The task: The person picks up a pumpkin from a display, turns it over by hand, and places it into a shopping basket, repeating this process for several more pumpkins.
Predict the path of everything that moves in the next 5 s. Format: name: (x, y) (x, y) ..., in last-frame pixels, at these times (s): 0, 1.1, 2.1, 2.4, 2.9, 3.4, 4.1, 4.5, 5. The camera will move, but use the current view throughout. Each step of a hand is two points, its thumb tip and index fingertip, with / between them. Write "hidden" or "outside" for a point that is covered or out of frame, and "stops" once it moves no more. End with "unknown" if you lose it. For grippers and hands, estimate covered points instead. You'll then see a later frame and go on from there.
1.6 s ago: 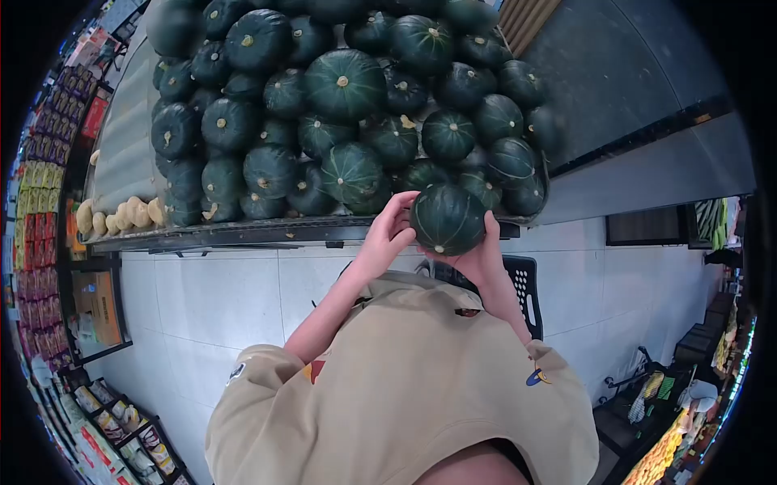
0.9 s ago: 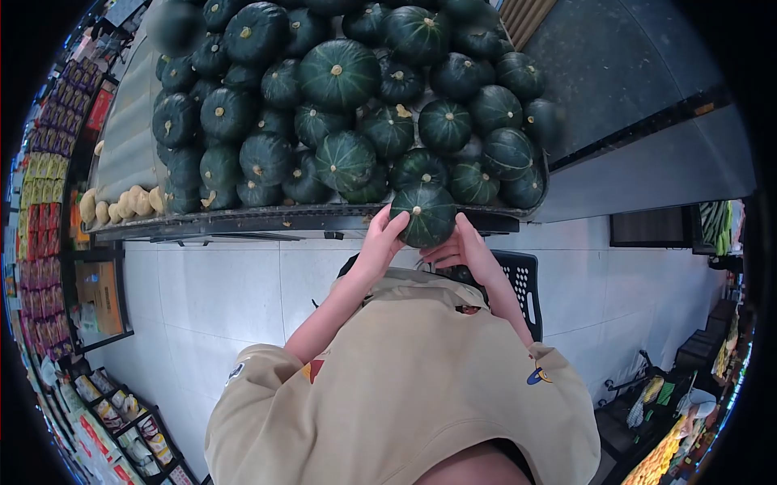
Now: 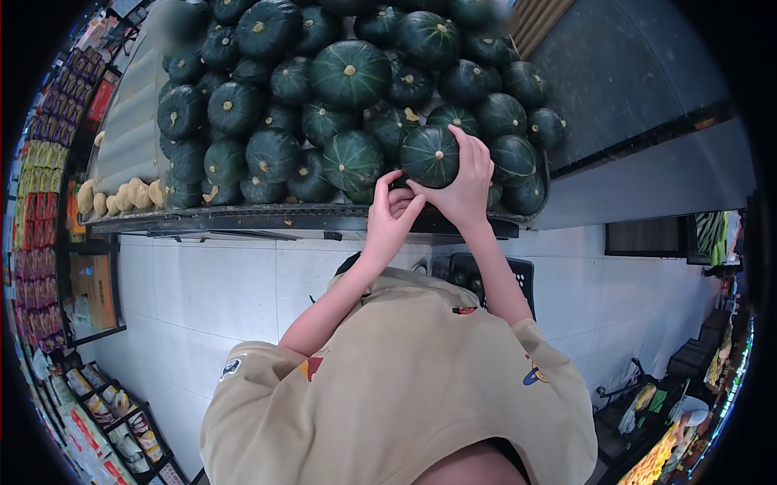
dark green pumpkin: hidden hidden (461, 279) (461, 279) (461, 279) (461, 279) (464, 282) (491, 309) (513, 297)
left hand: (420, 199)/(402, 173) (409, 213)/(414, 198) (418, 289)/(423, 280) (445, 312)/(448, 304) (468, 301)/(470, 297) (459, 287)/(465, 279) (456, 290)/(463, 270) (496, 297)/(489, 312) (513, 270)/(521, 298)
right hand: (418, 180)/(453, 130) (435, 199)/(463, 168) (459, 337)/(463, 336) (458, 354)/(461, 355) (451, 355)/(454, 357) (456, 356)/(455, 355) (459, 355)/(453, 358) (456, 357)/(462, 356) (517, 314)/(512, 307)

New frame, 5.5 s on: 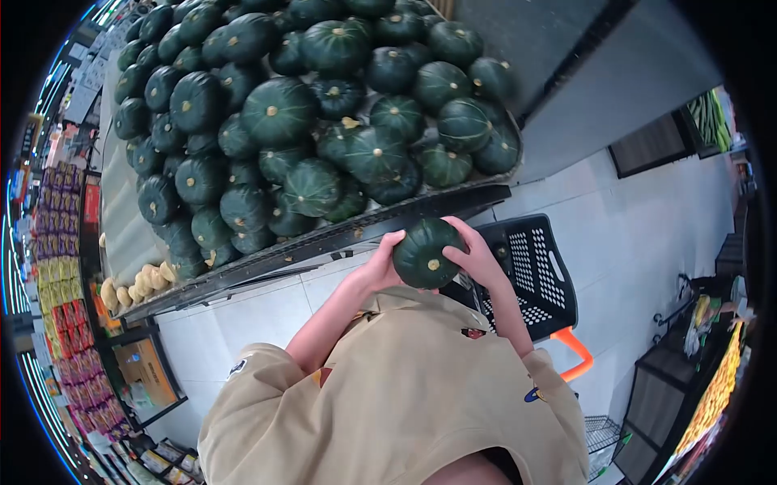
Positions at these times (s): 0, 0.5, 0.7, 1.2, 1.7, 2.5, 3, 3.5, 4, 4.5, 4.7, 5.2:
small striped green pumpkin: (375, 154) (375, 154) (375, 154) (375, 154) (375, 154) (375, 154) (375, 154) (375, 154) (383, 166) (388, 169) (385, 172) (385, 175)
dark green pumpkin: (429, 253) (391, 210) (390, 198) (392, 212) (388, 221) (398, 86) (371, 86) (362, 92) (359, 106) stops
left hand: (400, 226)/(440, 246) (371, 224)/(376, 197) (377, 217)/(372, 187) (365, 214)/(381, 213) (355, 209)/(388, 220) (358, 184)/(393, 190) (365, 176)/(390, 182) (365, 169)/(394, 174) (356, 169)/(397, 171) (356, 172)/(406, 179) (359, 174)/(408, 180) (365, 180)/(404, 178)
right hand: (442, 246)/(437, 227) (395, 217)/(407, 187) (399, 201)/(408, 181) (424, 203)/(418, 189) (417, 223)/(392, 176) (402, 82)/(415, 67) (362, 85)/(385, 73) (352, 88)/(381, 78) (350, 104)/(379, 78) (374, 103)/(391, 80) (376, 177)/(381, 136) (389, 204)/(384, 142)

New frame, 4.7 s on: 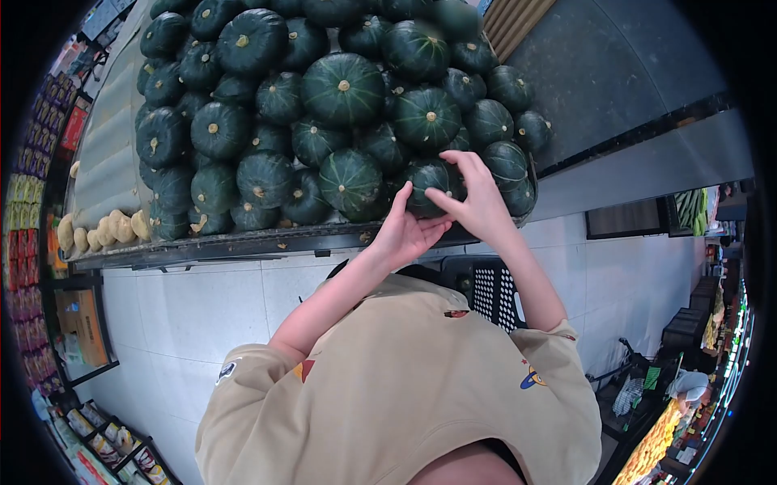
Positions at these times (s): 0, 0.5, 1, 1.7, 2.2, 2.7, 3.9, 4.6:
small striped green pumpkin: (431, 188) (429, 191) (514, 84) (480, 42) (473, 43) (467, 35) stops
left hand: (407, 182)/(444, 202) (415, 190)/(443, 199) (414, 200)/(436, 204) (390, 204)/(409, 203) (402, 200)/(418, 201) (400, 198)/(416, 199) (475, 280)/(474, 282) (458, 309)/(454, 305)
right hand: (434, 193)/(448, 155) (431, 220)/(448, 162) (509, 91)/(540, 70) (465, 46)/(503, 31) (467, 62)/(487, 25) (463, 59)/(482, 16) (490, 352)/(499, 349) (518, 404)/(522, 398)

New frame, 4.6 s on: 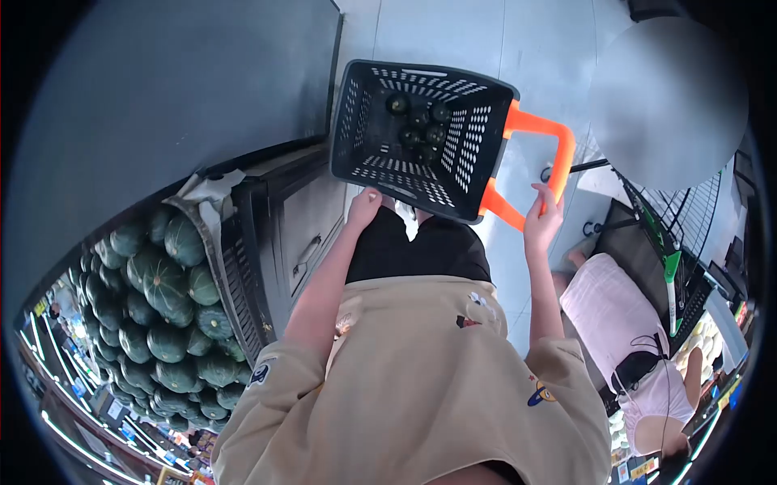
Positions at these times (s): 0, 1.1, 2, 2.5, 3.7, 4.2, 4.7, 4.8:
dark green pumpkin with tan scar: (397, 104) (400, 107) (382, 182) (318, 326) (258, 419) (262, 422) (267, 434) (268, 435)
left hand: (379, 195)/(376, 194) (402, 120)/(402, 98) (376, 182)/(365, 170) (292, 347)/(311, 313) (268, 431)/(257, 421) (269, 433)/(259, 422) (269, 436)/(269, 426) (269, 438)/(272, 430)
right hand: (543, 197)/(537, 187) (559, 218)/(566, 224) (538, 200)/(542, 183) (322, 288)/(308, 276) (254, 426)/(243, 414) (256, 430)/(247, 416) (271, 441)/(248, 446) (273, 439)/(251, 446)

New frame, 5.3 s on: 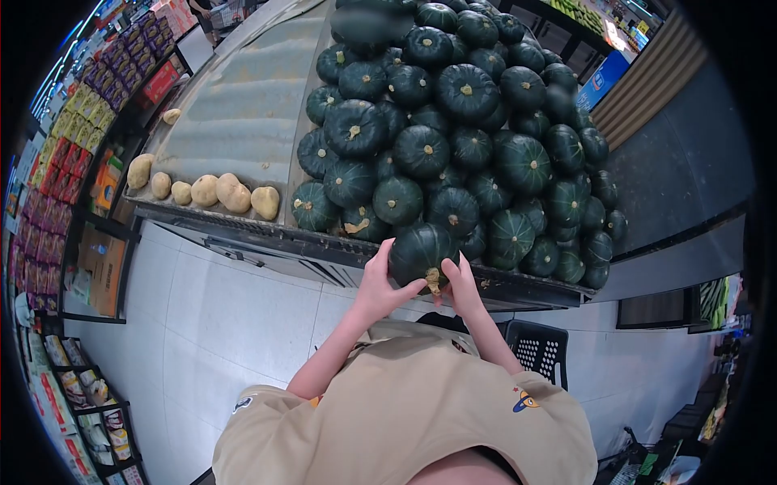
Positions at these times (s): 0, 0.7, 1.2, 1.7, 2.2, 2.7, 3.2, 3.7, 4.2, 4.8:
dark green pumpkin with tan scar: (424, 258) (406, 261) (387, 221) (434, 2) outside (424, 6) (426, 11) hidden hidden hidden
left hand: (419, 282)/(406, 241) (395, 264)/(397, 244) (378, 224)/(374, 199) (426, 14)/outside (434, 10)/outside (426, 20)/outside (428, 22)/(409, 1) (410, 208)/(426, 184) (475, 334)/(480, 325) (453, 339)/(449, 335)
right hand: (443, 258)/(433, 244) (421, 299)/(399, 231) (401, 259)/(375, 176) (434, 26)/outside (423, 13)/outside (421, 24)/outside (424, 26)/outside (530, 163)/(528, 139) (501, 330)/(502, 323) (550, 428)/(555, 427)

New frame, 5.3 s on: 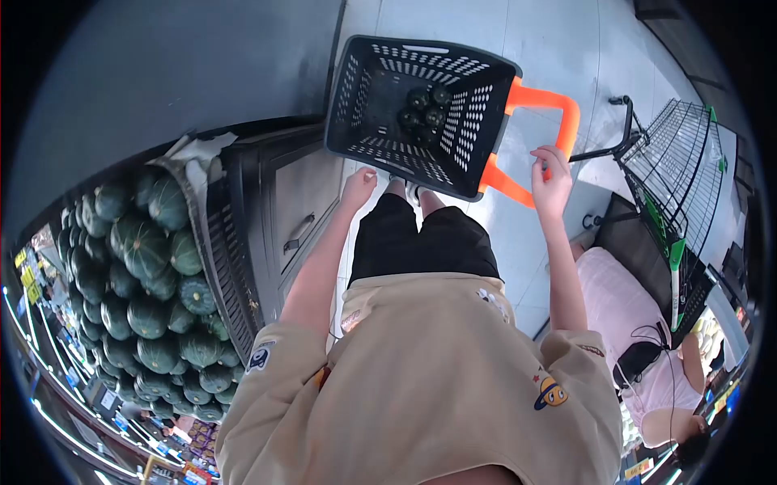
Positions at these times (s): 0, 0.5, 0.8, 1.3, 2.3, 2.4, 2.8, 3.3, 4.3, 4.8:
green pumpkin with pale stripes: (426, 136) (426, 136) (426, 136) (422, 130) (310, 230) (284, 268) (248, 365) (233, 391) stops
left hand: (375, 179)/(374, 174) (412, 138)/(411, 133) (426, 135)/(431, 131) (425, 140)/(425, 135) (299, 241)/(280, 217) (273, 282)/(257, 260) (247, 378)/(234, 367) (230, 408)/(221, 392) (232, 405)/(228, 385) (238, 401)/(224, 386)
right hand: (541, 161)/(538, 155) (548, 171)/(543, 167) (556, 173)/(554, 172) (549, 179)/(550, 173) (436, 172)/(432, 155) (365, 207)/(348, 189) (248, 366)/(229, 348) (230, 396)/(219, 376) (238, 399)/(212, 405) (254, 402)/(209, 400)

